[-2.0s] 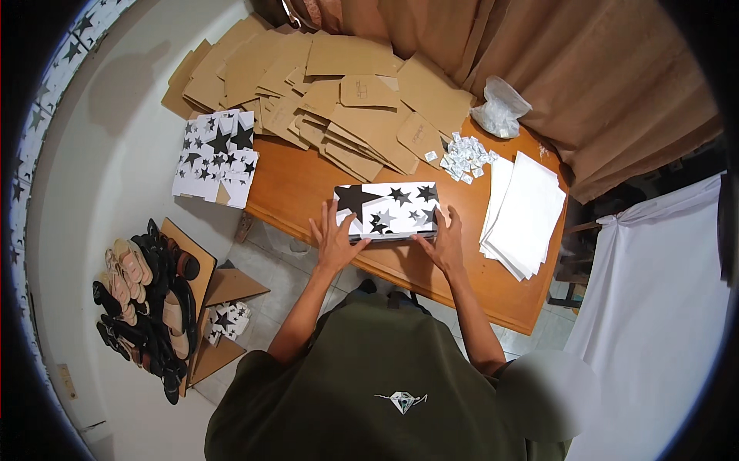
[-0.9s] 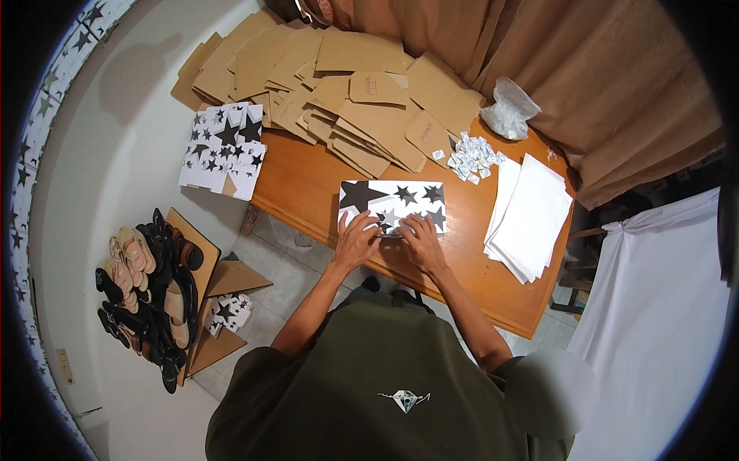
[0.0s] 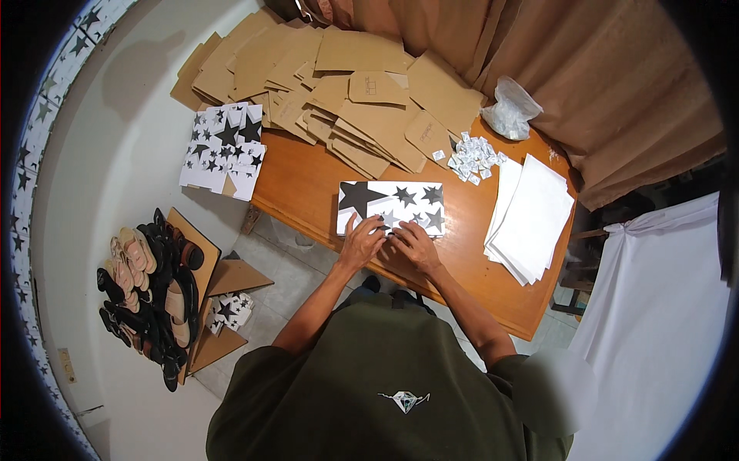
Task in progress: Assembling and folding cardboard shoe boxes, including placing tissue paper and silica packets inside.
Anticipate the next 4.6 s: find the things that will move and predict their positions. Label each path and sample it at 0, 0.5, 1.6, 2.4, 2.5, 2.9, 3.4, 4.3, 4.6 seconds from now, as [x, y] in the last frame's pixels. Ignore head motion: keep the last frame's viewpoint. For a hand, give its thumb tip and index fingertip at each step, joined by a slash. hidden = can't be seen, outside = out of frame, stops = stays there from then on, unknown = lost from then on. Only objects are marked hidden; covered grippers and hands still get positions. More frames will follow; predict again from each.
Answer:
star-patterned shoe box: [391, 209] [391, 209] [386, 210] [373, 228] [364, 237] [245, 287] [77, 364] hidden hidden
left hand: [382, 239]/[382, 235] [382, 240]/[382, 236] [418, 265]/[409, 260] [400, 276]/[361, 265] [387, 280]/[347, 271] [290, 338]/[246, 342] [141, 411]/[116, 414] unknown
right hand: [400, 246]/[393, 234] [400, 246]/[393, 233] [437, 190]/[443, 177] [412, 254]/[410, 225] [401, 253]/[399, 224] [306, 289]/[294, 252] [130, 364]/[95, 328] unknown

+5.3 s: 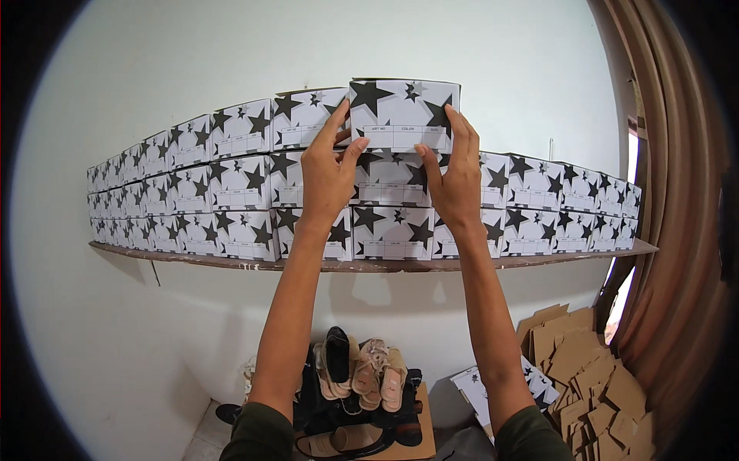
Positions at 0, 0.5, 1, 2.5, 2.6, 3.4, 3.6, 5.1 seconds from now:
star-patterned folding shoe box: [476, 394] [476, 394] [476, 394] [476, 394] [476, 394] [476, 394] [476, 394] [547, 398]
left hand: [367, 137]/[349, 102] [366, 124]/[358, 100] [365, 136]/[363, 119] [428, 398]/[428, 366] [439, 412]/[438, 389] [485, 447]/[481, 435] [488, 448]/[485, 436] [518, 409]/[533, 397]
right hand: [421, 145]/[452, 107] [418, 130]/[444, 108] [420, 138]/[437, 116] [464, 383]/[495, 355] [474, 412]/[500, 393] [507, 453]/[517, 446] [509, 447]/[514, 442] [596, 399]/[595, 404]

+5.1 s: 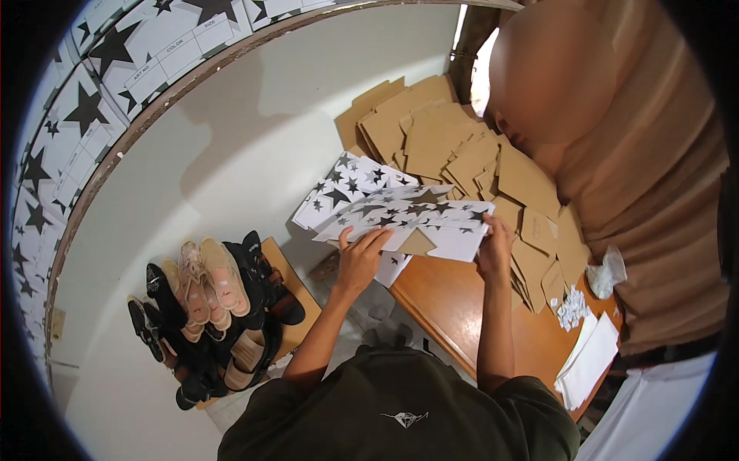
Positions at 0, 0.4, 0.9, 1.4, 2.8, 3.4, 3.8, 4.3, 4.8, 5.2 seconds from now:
star-patterned folding shoe box: [410, 225] [508, 217] [547, 334] [557, 386] [538, 343] [541, 345] [540, 345] [543, 349] stops
left hand: [377, 249]/[390, 229] [470, 261]/[465, 257] [545, 387]/[555, 353] [559, 399]/[565, 384] [541, 352]/[542, 312] [554, 349]/[551, 318] [545, 351]/[550, 323] stops
right hand: [488, 215]/[488, 222] [483, 306]/[515, 265] [498, 400]/[547, 371] [538, 420]/[568, 405] [550, 368]/[554, 369] [550, 368]/[557, 358] [545, 373]/[553, 362] [545, 380]/[550, 379] [541, 396]/[547, 398] [541, 398]/[545, 397]

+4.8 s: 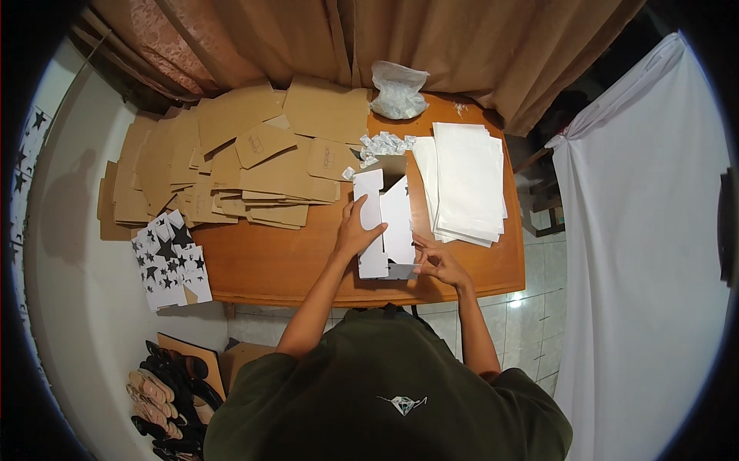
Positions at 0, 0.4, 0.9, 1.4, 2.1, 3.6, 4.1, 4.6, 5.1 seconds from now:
star-patterned folding shoe box: [385, 221] [386, 220] [382, 222] [385, 221] [390, 225] [388, 229] [388, 225] [389, 227] [416, 164]
left hand: [383, 226]/[362, 196] [386, 226]/[365, 194] [383, 235]/[379, 210] [382, 248]/[387, 241] [382, 254]/[389, 243] [388, 211]/[371, 196] [389, 220]/[378, 198] [390, 222]/[369, 198] [372, 223]/[345, 165]
right hand: [415, 273]/[425, 270] [417, 275]/[422, 271] [398, 258]/[403, 249] [392, 253]/[408, 247] [387, 254]/[422, 220] [401, 209]/[389, 199] [393, 222]/[403, 189] [404, 216]/[416, 204] [476, 207]/[459, 172]

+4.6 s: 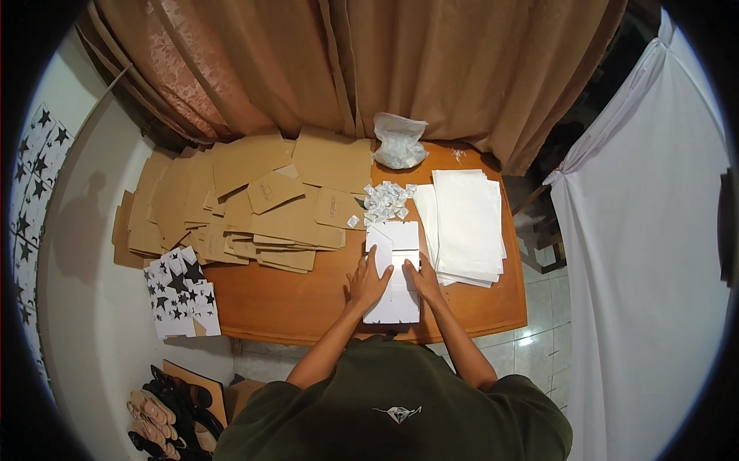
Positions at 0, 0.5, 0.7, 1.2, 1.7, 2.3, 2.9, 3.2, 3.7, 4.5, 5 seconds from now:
star-patterned folding shoe box: [391, 272] [411, 213] [402, 224] [391, 257] [387, 263] [381, 261] [389, 271] [389, 272] [388, 270] [384, 278] [380, 267]
left hand: [392, 267]/[373, 245] [371, 267]/[348, 215] [377, 267]/[357, 232] [365, 302]/[354, 278] [358, 319]/[352, 309] [323, 281]/[328, 274] [331, 290]/[334, 280] [325, 278]/[327, 259] [336, 256]/[341, 249] [339, 251]/[337, 255] [331, 285]/[332, 274]
right hand: [406, 261]/[418, 249] [467, 250]/[453, 218] [424, 262]/[443, 225] [394, 310]/[417, 276] [429, 247]/[435, 229] [432, 253]/[431, 241] [432, 297]/[437, 284] [445, 275]/[444, 258] [437, 250]/[435, 244] [427, 249]/[432, 258] [439, 278]/[433, 268]

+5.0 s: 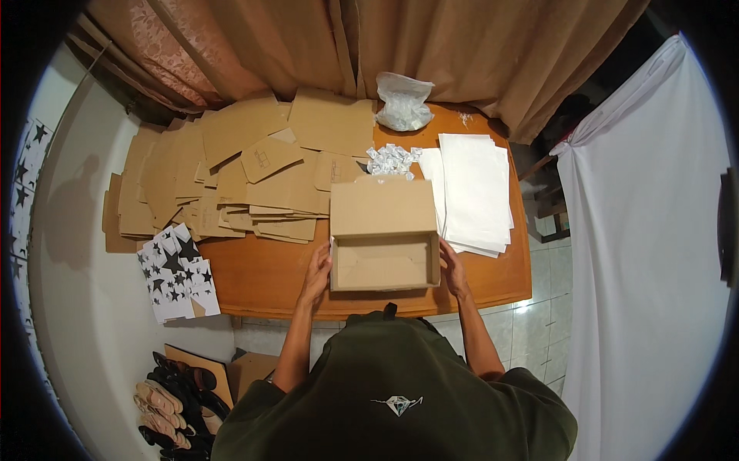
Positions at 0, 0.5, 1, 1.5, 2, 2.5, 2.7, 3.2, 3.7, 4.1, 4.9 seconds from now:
star-patterned folding shoe box: [385, 236] [379, 225] stops
white tissue paper sheet: [476, 191] [476, 191] [476, 191] [476, 191] [476, 191] [476, 191] [476, 191] [476, 191] [475, 190] [478, 190] [494, 228]
left hand: [333, 256]/[333, 245] [334, 243]/[329, 228] [339, 251]/[332, 231] [340, 249]/[332, 227] [355, 239]/[337, 219] [453, 231]/[439, 209] [471, 223]/[454, 206] [473, 218]/[459, 205] [464, 230]/[464, 221] [462, 223]/[463, 223] [446, 254]/[454, 250]
right hand: [446, 248]/[439, 236] [424, 237]/[429, 222] [418, 254]/[431, 226] [416, 248]/[431, 223] [450, 245]/[466, 232] [489, 242]/[497, 232] unknown

